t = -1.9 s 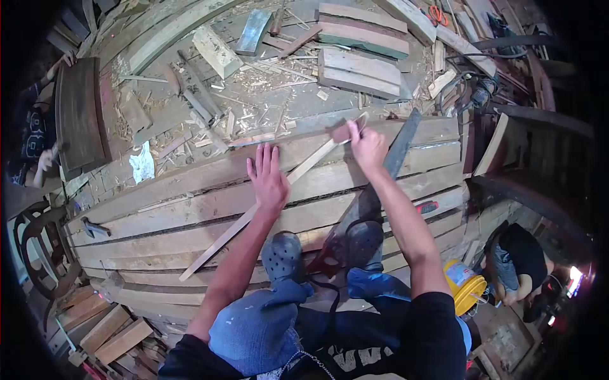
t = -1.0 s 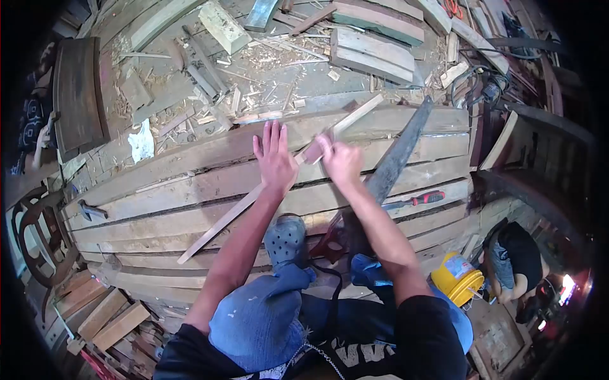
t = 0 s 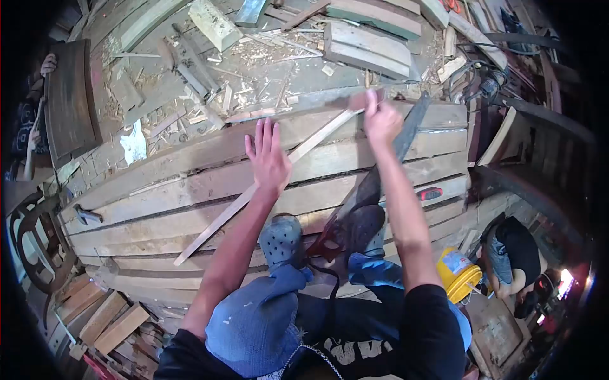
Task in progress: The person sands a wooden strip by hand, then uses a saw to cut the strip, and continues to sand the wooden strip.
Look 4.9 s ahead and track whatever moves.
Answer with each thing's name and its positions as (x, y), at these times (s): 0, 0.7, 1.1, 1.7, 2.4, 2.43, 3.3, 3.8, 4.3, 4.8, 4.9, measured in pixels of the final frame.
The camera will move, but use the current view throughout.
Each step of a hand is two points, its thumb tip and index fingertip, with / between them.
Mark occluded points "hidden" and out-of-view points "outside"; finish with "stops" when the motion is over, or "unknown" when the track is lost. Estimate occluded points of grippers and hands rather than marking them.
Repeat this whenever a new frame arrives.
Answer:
reddish-brown sandpaper: (363, 101) (331, 122) (305, 151) (300, 153) (304, 152) (311, 144) (328, 130) (356, 102) (343, 120) (332, 125) (311, 148)
right hand: (365, 91)/(371, 108) (334, 114)/(347, 132) (310, 136)/(330, 150) (307, 139)/(321, 151) (306, 140)/(323, 150) (317, 130)/(331, 143) (335, 117)/(349, 126) (364, 91)/(374, 108) (346, 108)/(362, 124) (337, 117)/(350, 134) (315, 134)/(332, 146)

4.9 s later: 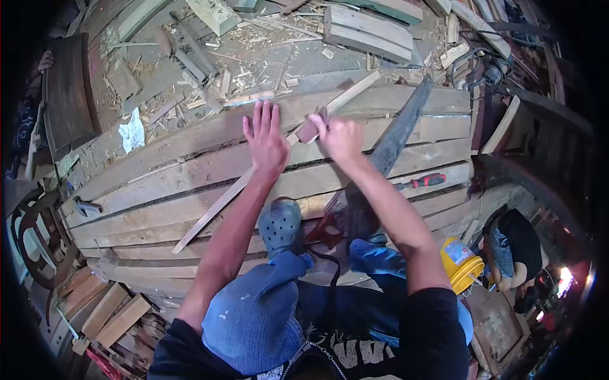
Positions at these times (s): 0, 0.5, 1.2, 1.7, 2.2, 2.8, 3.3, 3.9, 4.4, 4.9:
reddish-brown sandpaper: (310, 129) (326, 110) (283, 151) (311, 121) (295, 134) (331, 104) (332, 109) (342, 98) (331, 109) (369, 74)
left hand: (278, 131)/(277, 103) (270, 134)/(271, 106) (272, 137)/(255, 104) (274, 139)/(257, 106) (280, 140)/(261, 105) (284, 141)/(265, 106) (286, 140)/(267, 105) (290, 140)/(270, 105) stops
right hand: (315, 114)/(332, 127) (301, 128)/(317, 140) (282, 140)/(297, 151) (317, 110)/(329, 128) (299, 125)/(316, 139) (336, 95)/(347, 114) (335, 97)/(349, 114) (349, 87)/(361, 105) (336, 97)/(352, 113) (377, 65)/(383, 85)

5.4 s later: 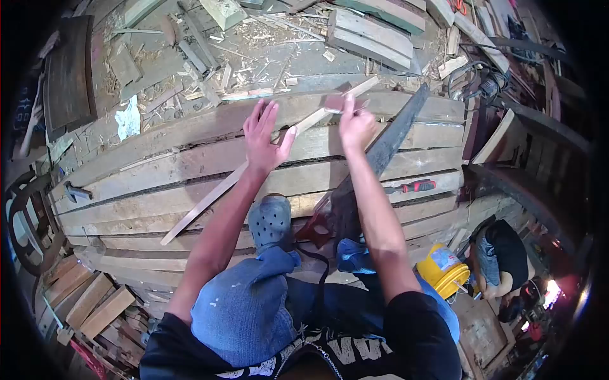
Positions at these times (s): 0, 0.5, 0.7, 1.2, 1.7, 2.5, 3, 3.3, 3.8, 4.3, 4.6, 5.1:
reddish-brown sandpaper: (338, 103) (412, 198) (450, 200) (375, 210) (375, 212) (370, 197) (363, 188) (350, 171) (366, 166) (304, 132) (304, 130) (310, 123)
long thin wooden strip: (265, 152) (266, 153) (278, 149) (291, 139) (284, 142) (261, 167) (261, 167) (261, 167) (261, 167) (258, 168) (261, 161) (264, 156)
left hand: (292, 129)/(277, 105) (296, 127)/(285, 107) (329, 128)/(331, 101) (350, 102)/(338, 93) (341, 105)/(334, 95) (359, 203)/(352, 200) (359, 190)/(354, 193) (341, 172)/(346, 178) (361, 182)/(358, 185) (297, 150)/(290, 131) (292, 147)/(285, 120) (287, 141)/(288, 119)
right hand: (349, 94)/(350, 114) (412, 194)/(427, 192) (454, 192)/(454, 193) (374, 206)/(375, 206) (376, 212)/(376, 210) (362, 206)/(366, 204) (365, 204)/(373, 201) (347, 202)/(362, 185) (368, 181)/(374, 182) (316, 147)/(316, 142) (317, 143)/(301, 128) (317, 141)/(305, 121)

